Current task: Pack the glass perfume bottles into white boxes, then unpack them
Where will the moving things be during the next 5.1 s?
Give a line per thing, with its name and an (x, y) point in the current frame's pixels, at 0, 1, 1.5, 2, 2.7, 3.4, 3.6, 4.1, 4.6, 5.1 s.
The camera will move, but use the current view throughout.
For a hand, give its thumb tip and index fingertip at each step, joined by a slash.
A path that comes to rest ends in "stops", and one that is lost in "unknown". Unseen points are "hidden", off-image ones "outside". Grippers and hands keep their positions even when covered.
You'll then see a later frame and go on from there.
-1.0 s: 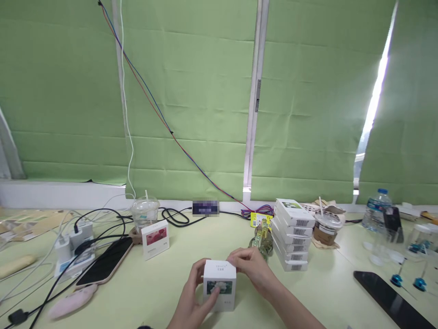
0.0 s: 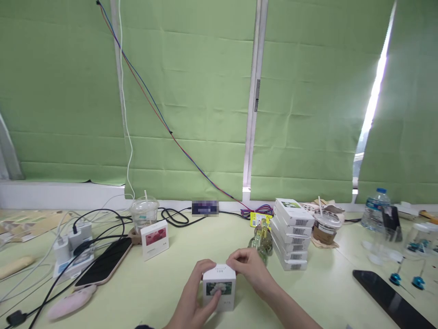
white box with dark green flower picture: (219, 288) (168, 258) (154, 246) stops
white box with light green flower picture: (294, 212) (290, 212) (292, 212) (292, 211) (293, 189) (219, 274) (228, 280) (229, 278) (229, 274) (224, 266)
left hand: (219, 286)/(217, 269) (169, 258)/(165, 243) (151, 246)/(145, 236) (149, 243)/(147, 233) (206, 266)/(208, 255) (214, 263)/(208, 246) (217, 280)/(225, 276) (215, 280)/(227, 279) (223, 276)/(224, 265) (218, 267)/(219, 259)
right hand: (224, 261)/(227, 267) (293, 204)/(292, 207) (302, 203)/(305, 206) (299, 210)/(306, 212) (302, 198)/(304, 193) (234, 298)/(233, 275) (245, 296)/(239, 284) (240, 262)/(234, 258) (246, 256)/(249, 260) (256, 251)/(253, 243)

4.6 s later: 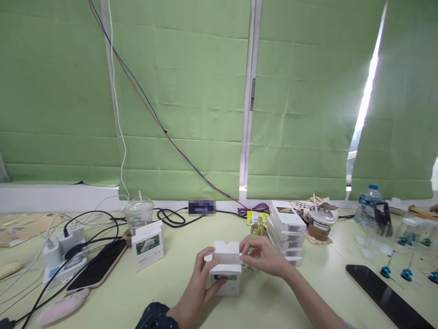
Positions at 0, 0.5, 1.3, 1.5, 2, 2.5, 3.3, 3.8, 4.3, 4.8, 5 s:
white box with light green flower picture: (225, 273) (220, 266) (219, 265) (219, 265) (219, 265) (224, 270) (224, 275) stops
glass perfume bottle with silver nozzle: (248, 256) (247, 257) (248, 259) (248, 260) (243, 261) (245, 231) (223, 259) (222, 260) (221, 261) hidden hidden
left hand: (219, 276)/(220, 264) (214, 267)/(215, 258) (213, 265)/(214, 255) (213, 265)/(214, 255) (213, 265)/(214, 256) (215, 273)/(219, 265) (228, 280)/(227, 262) (228, 279)/(228, 263) stops
right hand: (242, 255)/(245, 259) (252, 249)/(249, 242) (252, 251)/(250, 248) (250, 247)/(249, 248) (250, 264)/(244, 251) (253, 237)/(264, 225) (233, 264)/(228, 247) (231, 264)/(225, 251) (230, 265)/(221, 262) (230, 266)/(221, 265) (230, 265)/(223, 262)

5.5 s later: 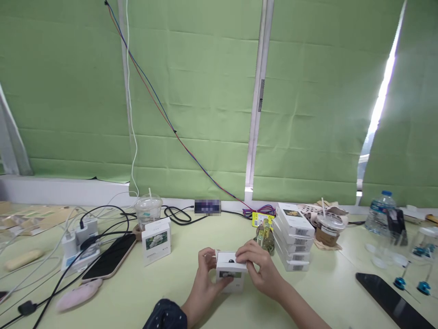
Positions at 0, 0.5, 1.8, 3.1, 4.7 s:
white box with light green flower picture: (231, 273) (230, 274) (231, 271) (231, 273) (167, 246)
left hand: (229, 275)/(216, 255) (227, 274)/(225, 260) (229, 272)/(221, 251) (229, 275)/(234, 254) (163, 244)/(161, 232)
right hand: (246, 258)/(235, 264) (245, 253)/(239, 248) (239, 248)/(238, 254) (240, 251)/(235, 257) unknown

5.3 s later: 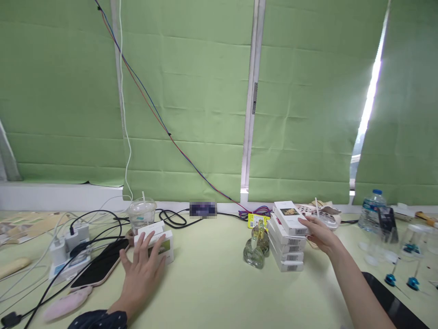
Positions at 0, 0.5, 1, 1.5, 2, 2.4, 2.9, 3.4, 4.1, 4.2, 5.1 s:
white box with yellow flower picture: (291, 218) (256, 212) (219, 269) (223, 266) (222, 269) (223, 265) (222, 265) (222, 266) (224, 276) stops
pale green glass perfume bottle: (254, 255) (254, 255) (254, 255) (254, 255) (254, 255) (243, 249) (235, 244) stops
glass perfume bottle with gold nozzle: (262, 244) (262, 244) (262, 244) (262, 244) (262, 244) (262, 244) (255, 245) (255, 248) (222, 252) (222, 254) (220, 261)
left hand: (162, 253)/(164, 238) (208, 272)/(209, 250) (209, 267)/(206, 247) (211, 275)/(217, 274) (208, 273)/(219, 265) (208, 272)/(218, 269) (209, 271)/(213, 263) (212, 271)/(214, 260) (219, 276)/(208, 249) (221, 276)/(208, 245) (229, 285)/(227, 269)
right hand: (297, 218)/(302, 217) (263, 222)/(265, 215) (228, 291)/(234, 266) (243, 276)/(236, 268) (271, 261)/(267, 261) (261, 258)/(254, 259) (265, 252)/(256, 232) (264, 251)/(257, 234) (234, 259)/(233, 236) (234, 261)/(230, 237) (232, 267)/(224, 254)

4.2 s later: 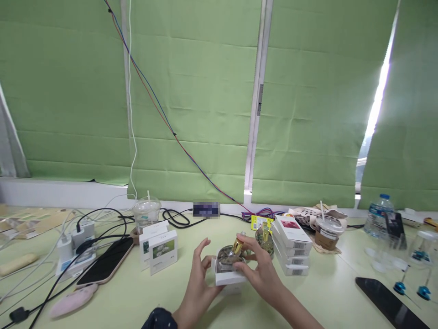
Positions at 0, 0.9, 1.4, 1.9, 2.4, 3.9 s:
glass perfume bottle with gold nozzle: (230, 256) (228, 263) (228, 266) (228, 265) hidden hidden
left hand: (226, 277)/(213, 246) (234, 287)/(232, 271) (235, 286)/(233, 271) (233, 283)/(229, 268) (224, 278)/(214, 263) (227, 273)/(226, 262)
right hand: (240, 263)/(235, 238) (237, 269)/(230, 256) (236, 268)/(228, 269) (239, 263)/(233, 262) (246, 266)/(236, 260) (239, 263)/(234, 257)

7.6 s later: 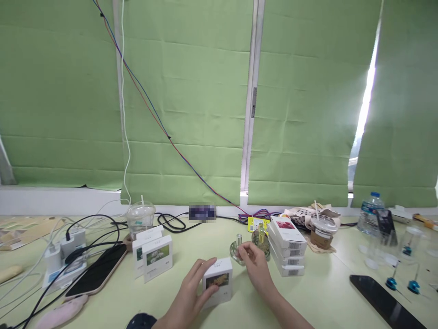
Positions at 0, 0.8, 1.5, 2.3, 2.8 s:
white box with yellow flower picture: (218, 282) (173, 267) (164, 262) stops
white box with pink flower picture: (287, 231) (287, 230) (290, 231) (240, 243) (224, 270)
left hand: (216, 282)/(218, 262) (172, 267)/(173, 251) (158, 262)/(160, 248) (211, 271)/(206, 245) (209, 274)/(220, 273)
right hand: (240, 245)/(239, 253) (287, 220)/(294, 222) (291, 226)/(296, 229) (245, 248)/(251, 215) (229, 287)/(226, 255)

